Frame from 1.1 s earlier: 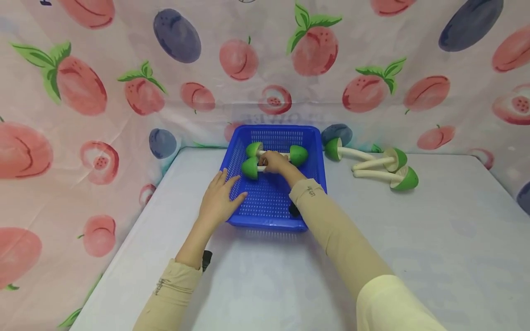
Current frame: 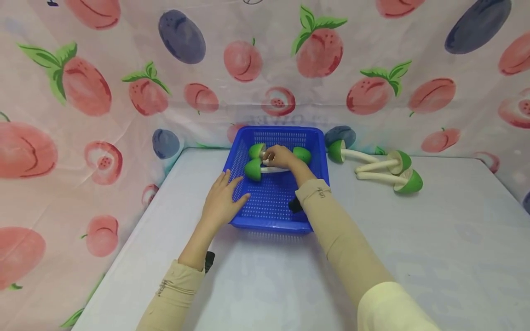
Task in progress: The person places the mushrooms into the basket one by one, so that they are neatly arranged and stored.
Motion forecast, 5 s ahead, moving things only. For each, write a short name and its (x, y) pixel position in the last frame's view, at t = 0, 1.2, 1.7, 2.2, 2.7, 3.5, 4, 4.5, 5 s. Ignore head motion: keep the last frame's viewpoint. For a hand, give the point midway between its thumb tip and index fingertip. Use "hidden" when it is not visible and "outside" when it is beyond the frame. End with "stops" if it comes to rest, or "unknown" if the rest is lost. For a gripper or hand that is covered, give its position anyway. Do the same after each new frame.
right hand: (266, 162) (258, 154) (262, 156) (291, 158) (332, 167) (384, 178) (403, 179) (409, 173) (413, 171)

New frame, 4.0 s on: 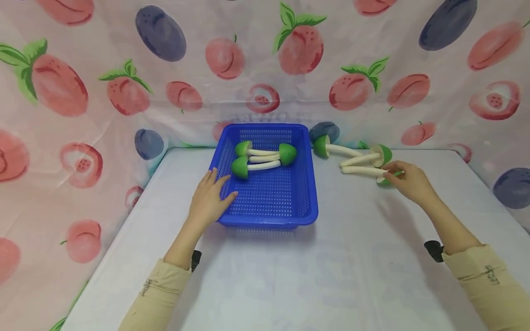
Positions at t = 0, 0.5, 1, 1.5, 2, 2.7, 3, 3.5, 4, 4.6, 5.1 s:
green-capped toy mushroom: (376, 173) (376, 173) (376, 173) (378, 171) (376, 171) (376, 170) (374, 167) (368, 159) (363, 153) (353, 148) (344, 140)
right hand: (383, 172) (390, 167) (394, 164) (391, 164) (392, 164) (388, 160) (386, 158) (378, 151) (368, 146) (357, 141) (348, 134)

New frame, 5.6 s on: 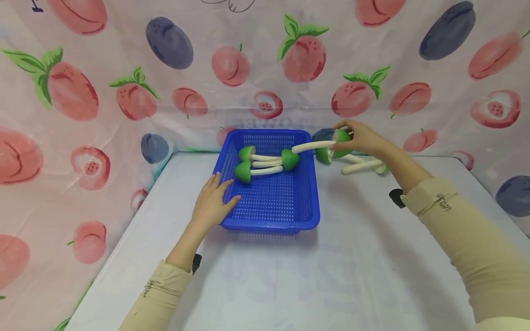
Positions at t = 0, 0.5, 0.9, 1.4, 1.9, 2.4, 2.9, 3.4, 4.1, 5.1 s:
green-capped toy mushroom: (328, 143) (302, 142) (288, 149) (284, 157) (278, 156) (278, 160) (279, 161) (280, 165) (280, 167) (278, 175)
right hand: (332, 139) (309, 137) (296, 146) (291, 152) (281, 150) (284, 155) (284, 155) (287, 161) (287, 165) (286, 173)

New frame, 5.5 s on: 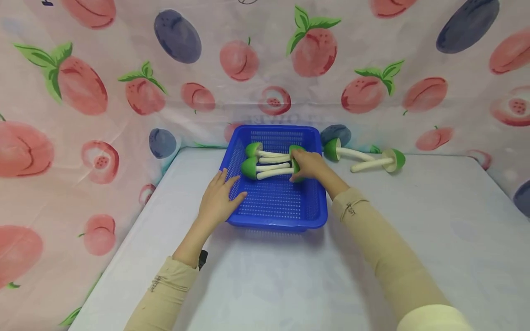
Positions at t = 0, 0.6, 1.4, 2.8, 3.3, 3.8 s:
right hand: (293, 170) (292, 174) (288, 171) (298, 148) (318, 144) (344, 149)

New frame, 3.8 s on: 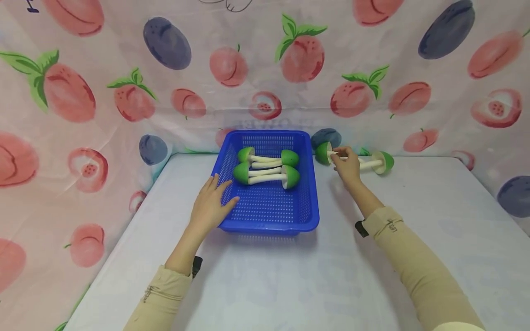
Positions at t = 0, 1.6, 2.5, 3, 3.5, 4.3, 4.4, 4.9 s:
green-capped toy mushroom: (372, 165) (372, 165) (373, 163) (374, 162) (372, 144) (351, 113) (345, 110) (307, 103)
right hand: (334, 152) (364, 162) unknown

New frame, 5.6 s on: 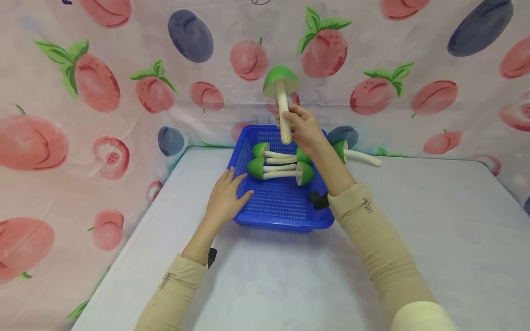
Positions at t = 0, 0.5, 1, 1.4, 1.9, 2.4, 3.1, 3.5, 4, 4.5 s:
green-capped toy mushroom: (282, 98) (267, 123) (251, 155) (254, 161) (260, 175) (264, 184) stops
right hand: (283, 110) (268, 134) (258, 156) (261, 165) (269, 175) (273, 184) (277, 187) stops

